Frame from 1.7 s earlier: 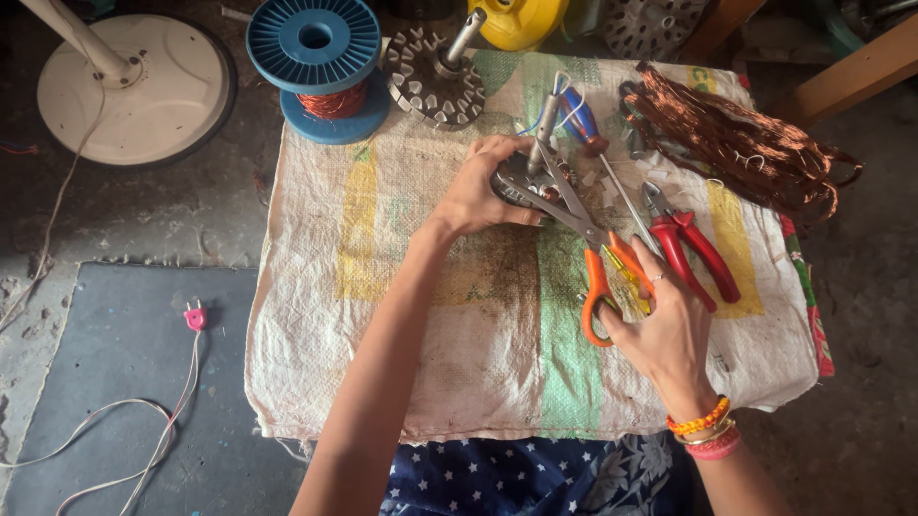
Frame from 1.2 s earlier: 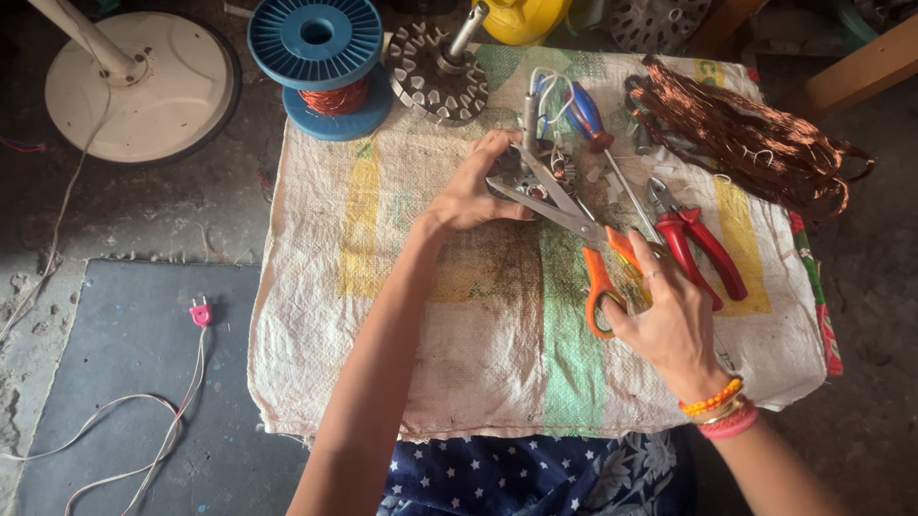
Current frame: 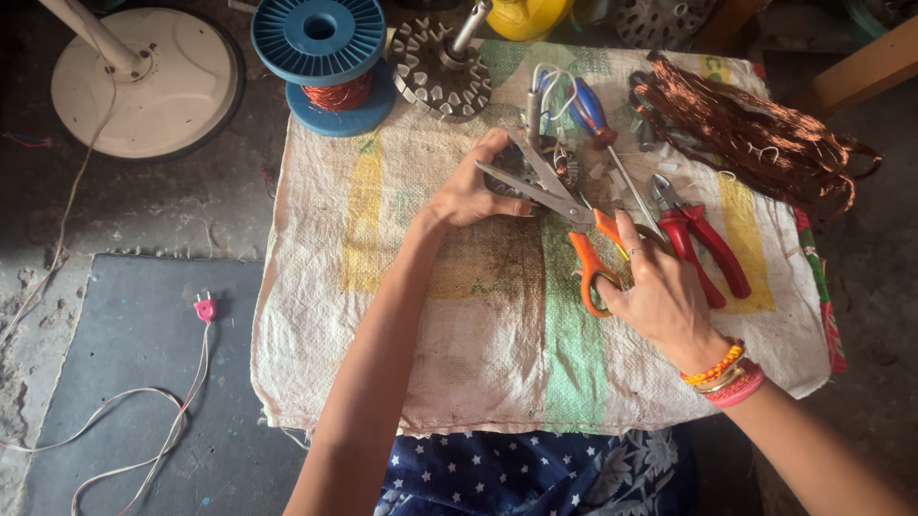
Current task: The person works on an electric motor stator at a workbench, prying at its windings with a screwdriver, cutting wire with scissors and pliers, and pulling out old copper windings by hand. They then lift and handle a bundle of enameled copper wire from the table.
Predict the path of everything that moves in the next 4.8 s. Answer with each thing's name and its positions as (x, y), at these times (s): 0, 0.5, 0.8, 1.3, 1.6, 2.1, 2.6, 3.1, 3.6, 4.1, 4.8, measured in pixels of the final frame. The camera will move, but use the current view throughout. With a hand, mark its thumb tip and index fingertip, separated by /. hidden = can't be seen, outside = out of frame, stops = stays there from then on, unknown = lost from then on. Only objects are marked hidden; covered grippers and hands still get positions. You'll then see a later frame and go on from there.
orange-handled scissors: (585, 216) (626, 226) (658, 248) (654, 265) (661, 257) (628, 260) (645, 243) (643, 239) (631, 244) (612, 242) (623, 238)
left hand: (530, 218)/(537, 145) (537, 215)/(534, 136) (569, 202)/(517, 137) (571, 199)/(509, 130) (572, 198)/(513, 132) (573, 200)/(520, 137) (546, 155)/(510, 125) (530, 149)/(523, 155) (538, 155)/(526, 149) (537, 153)/(525, 146) (541, 155)/(527, 156)
right hand: (601, 279)/(625, 207) (643, 288)/(673, 222) (658, 321)/(701, 259) (647, 332)/(691, 271) (666, 328)/(703, 272) (615, 326)/(657, 273) (640, 307)/(682, 242) (646, 309)/(675, 244) (618, 312)/(665, 249) (614, 311)/(640, 248) (633, 303)/(651, 238)

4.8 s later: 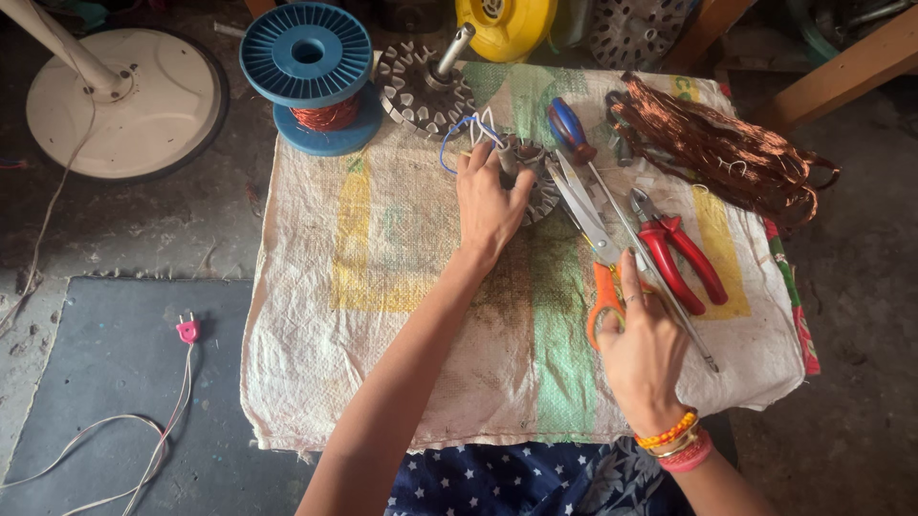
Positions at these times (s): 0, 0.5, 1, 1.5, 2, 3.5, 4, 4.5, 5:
orange-handled scissors: (605, 249) (595, 258) (623, 239) (650, 273) (611, 278) (592, 261) (579, 262) stops
left hand: (524, 170)/(511, 171) (526, 171)/(513, 160) (527, 173)/(515, 158) (529, 173)/(522, 156) (527, 172)/(514, 163) (527, 172)/(517, 159) (527, 172)/(514, 164) (522, 173)/(514, 172) (525, 175)/(517, 146)
right hand: (618, 312)/(632, 248) (599, 316)/(616, 260) (636, 298)/(656, 234) (659, 332)/(661, 286) (660, 311)/(601, 306) (620, 304)/(585, 289) (597, 311)/(566, 293) (599, 283)/(554, 284) (587, 285)/(561, 300)

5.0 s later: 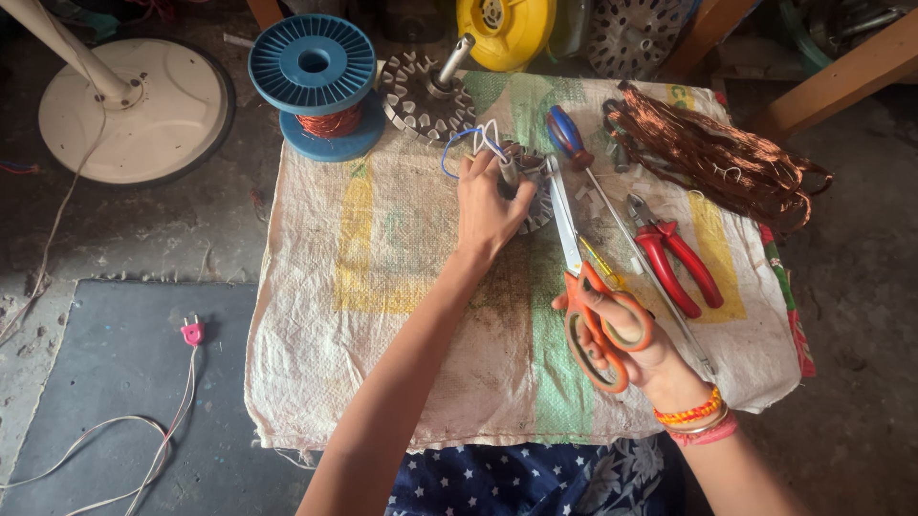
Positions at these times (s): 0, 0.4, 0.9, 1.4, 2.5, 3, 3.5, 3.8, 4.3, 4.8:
orange-handled scissors: (574, 264) (590, 265) (564, 263) (562, 260) (698, 253) (646, 209) (602, 200) stops
left hand: (524, 181)/(517, 152) (528, 183)/(522, 150) (529, 181)/(522, 152) (526, 183)/(521, 159) (526, 177)/(516, 151) (526, 181)/(514, 150) (551, 193)/(499, 134) (559, 202)/(495, 120) (561, 201)/(502, 124) (560, 202)/(505, 137)
right hand: (586, 289)/(561, 304) (612, 283)/(589, 307) (552, 297)/(549, 308) (544, 295)/(551, 305) (680, 306)/(700, 302) (652, 274)/(663, 231) (620, 261)/(647, 200) (609, 263)/(633, 206) (622, 255)/(631, 203) (608, 260)/(625, 199)

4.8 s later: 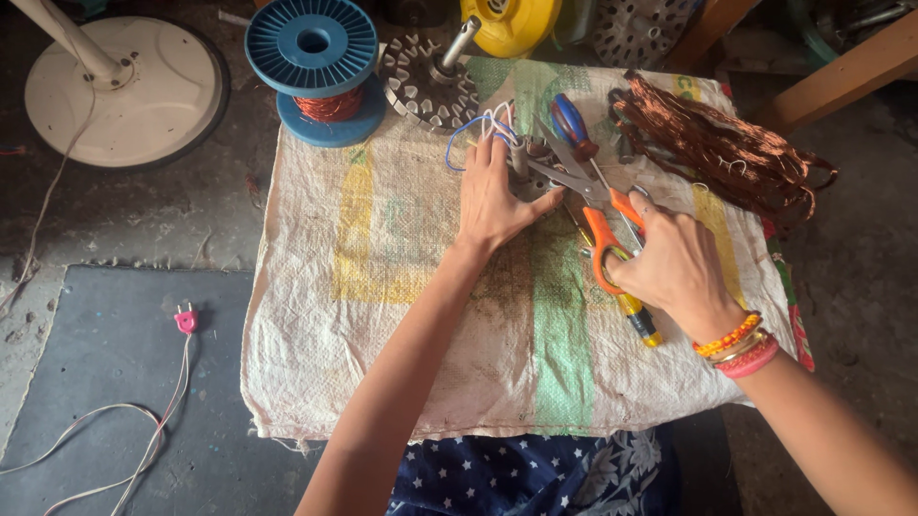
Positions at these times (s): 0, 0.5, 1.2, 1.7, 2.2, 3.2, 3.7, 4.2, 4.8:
orange-handled scissors: (597, 193) (594, 195) (606, 202) (604, 205) (680, 192) (687, 202) stops
motor stator with blue and white leads: (526, 173) (527, 176) (526, 174) (526, 174) (523, 174) (521, 174) (520, 175) (518, 176) (509, 181)
red-handled cutting pliers: (661, 230) (661, 230) (661, 230) (661, 230) (661, 230) (658, 233) (660, 226) (627, 170) (607, 167)
left hand: (561, 193)/(507, 126) (560, 195)/(499, 107) (560, 196)/(497, 106) (559, 195)/(499, 105) (555, 190)/(490, 106) (553, 189)/(495, 119) (553, 186)/(490, 106) (540, 178)/(486, 107) (541, 186)/(481, 97)
right hand: (608, 253)/(627, 191) (612, 250)/(629, 199) (622, 257)/(639, 187) (624, 252)/(626, 201) (698, 241)/(721, 195) (654, 272)/(684, 238) (648, 249)/(667, 258) (632, 208)/(601, 196) (628, 179)/(624, 151)

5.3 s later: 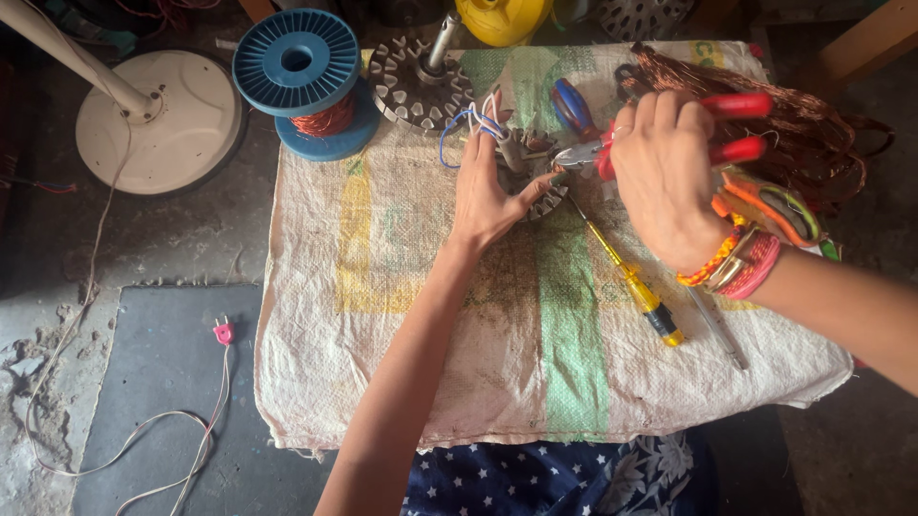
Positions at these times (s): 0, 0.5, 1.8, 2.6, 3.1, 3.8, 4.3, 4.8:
red-handled cutting pliers: (612, 152) (607, 197) (600, 249) (639, 215) (622, 214) (612, 220) (636, 198) (628, 200)
left hand: (557, 183)/(490, 95) (560, 178)/(491, 93) (540, 174)/(542, 126) (539, 166)/(545, 143) (539, 166)/(544, 142) (536, 137)/(535, 141) (539, 138)/(550, 148) (540, 134)/(541, 127)
right hand: (641, 140)/(655, 131) (628, 229)/(609, 234) (599, 283)/(593, 281) (647, 243)/(665, 199) (631, 235)/(652, 197) (608, 233)/(620, 209) (620, 201)/(610, 193) (630, 225)/(644, 177)

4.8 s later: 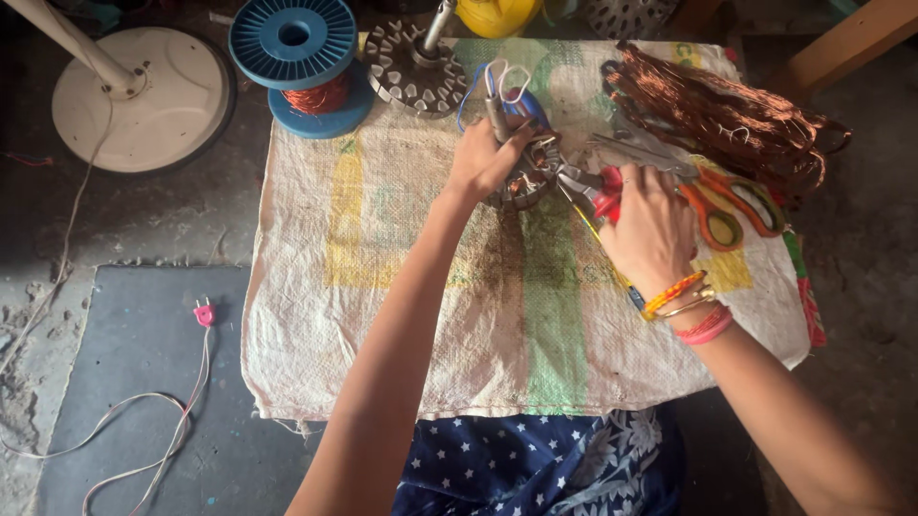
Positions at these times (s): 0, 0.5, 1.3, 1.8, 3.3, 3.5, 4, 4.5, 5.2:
red-handled cutting pliers: (610, 195) (589, 200) (585, 198) (596, 196) (604, 194) (597, 192) (588, 211) (597, 198) (606, 214)
left hand: (528, 129)/(528, 122) (525, 132)/(527, 126) (525, 130)/(524, 127) (522, 120)/(504, 134) (522, 117)/(502, 133) (521, 119)/(506, 139) (521, 118)/(505, 133) (518, 120)/(514, 143) (523, 129)/(516, 141)
right hand: (611, 219)/(625, 173) (586, 234)/(611, 183) (599, 218)/(615, 191) (611, 214)/(630, 188) (604, 219)/(633, 173) (602, 215)/(629, 176) (593, 225)/(610, 221) (591, 214)/(614, 220) (616, 234)/(633, 230)

